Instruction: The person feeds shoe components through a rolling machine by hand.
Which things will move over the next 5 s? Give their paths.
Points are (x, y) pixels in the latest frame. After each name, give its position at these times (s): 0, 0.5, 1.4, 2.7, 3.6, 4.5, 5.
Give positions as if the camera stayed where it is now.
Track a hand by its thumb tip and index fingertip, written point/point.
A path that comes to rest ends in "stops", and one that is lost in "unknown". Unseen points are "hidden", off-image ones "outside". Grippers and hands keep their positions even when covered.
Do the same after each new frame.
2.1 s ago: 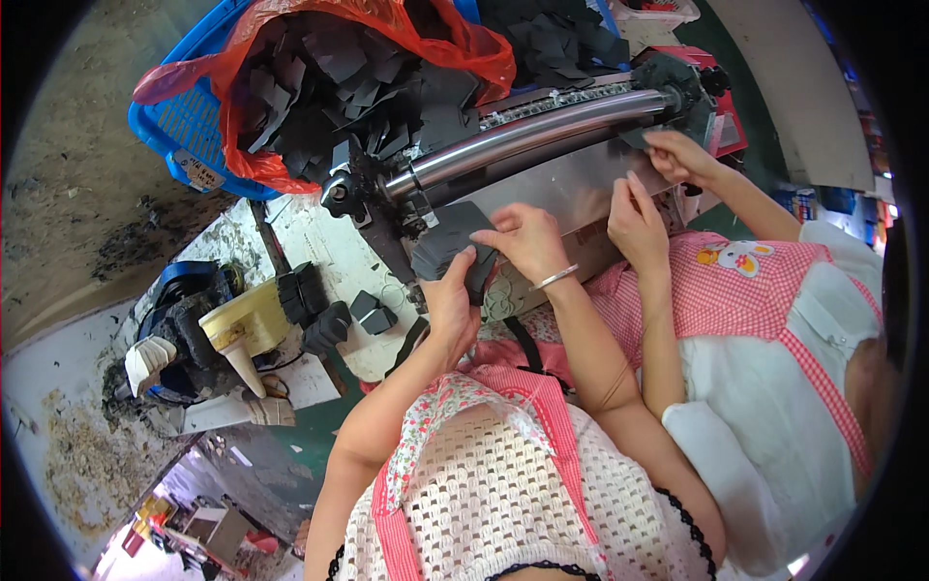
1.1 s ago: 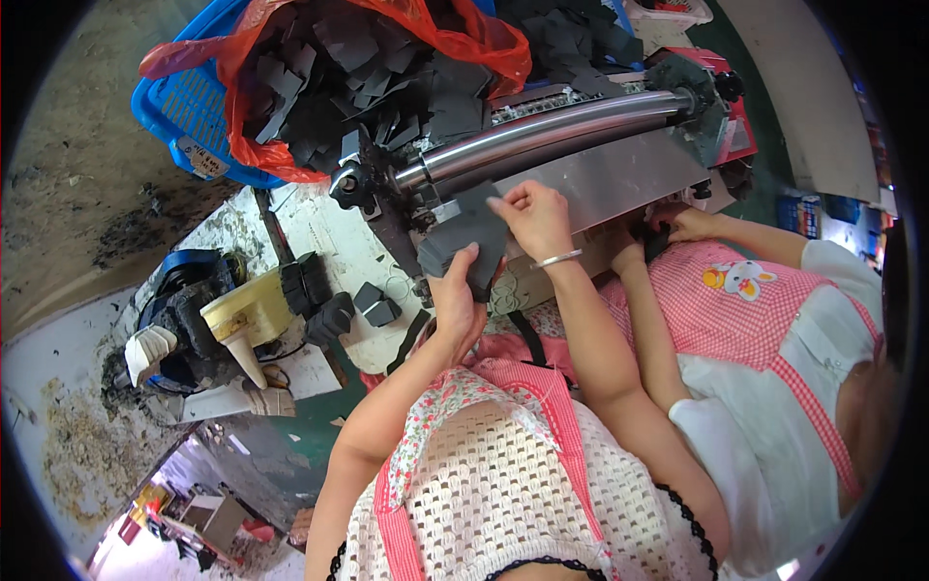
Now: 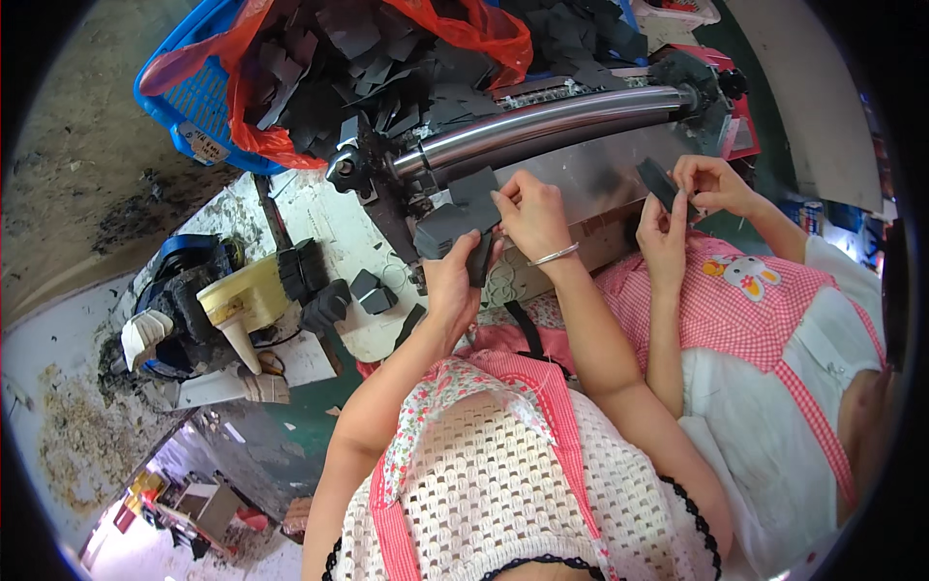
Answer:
right hand: (497, 192)/(506, 195) (486, 204)/(502, 205) (483, 221)/(492, 211) (493, 181)/(507, 191) (490, 195)/(508, 193) (506, 194)/(510, 194) (494, 198)/(507, 199)

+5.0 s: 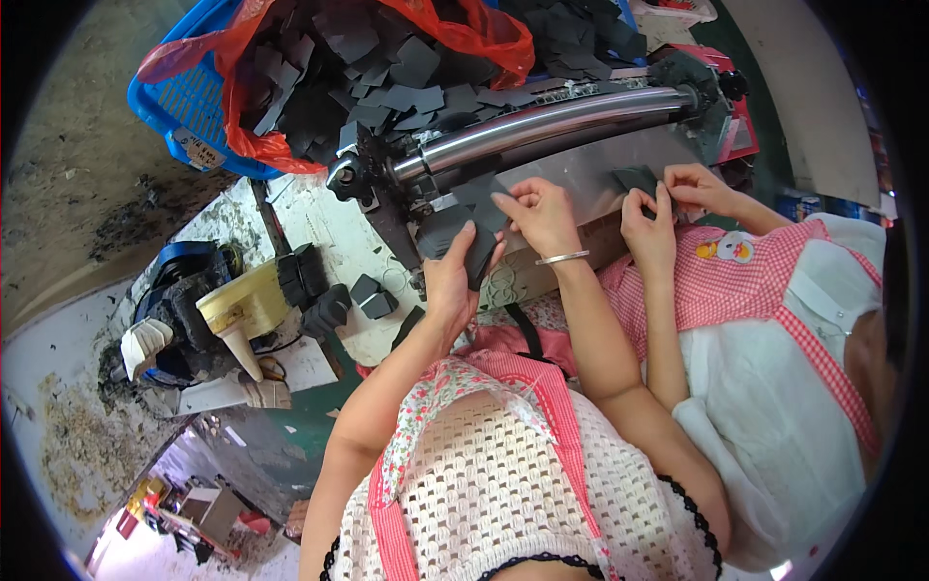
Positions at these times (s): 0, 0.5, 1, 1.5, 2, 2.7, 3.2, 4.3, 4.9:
right hand: (493, 201)/(505, 201) (494, 214)/(504, 212) (492, 206)/(504, 209) (476, 229)/(488, 225) (502, 186)/(510, 198) (487, 213)/(495, 214) (503, 181)/(510, 189) (484, 197)/(503, 189) (489, 203)/(502, 208)

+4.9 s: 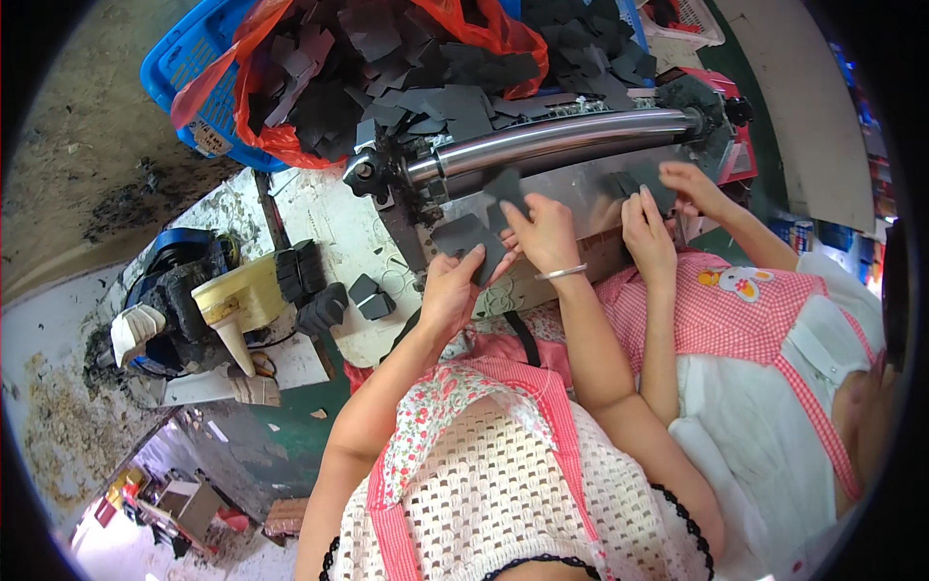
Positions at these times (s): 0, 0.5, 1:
stack of dark grey shoe pieces: (467, 243) (474, 243) (477, 225)

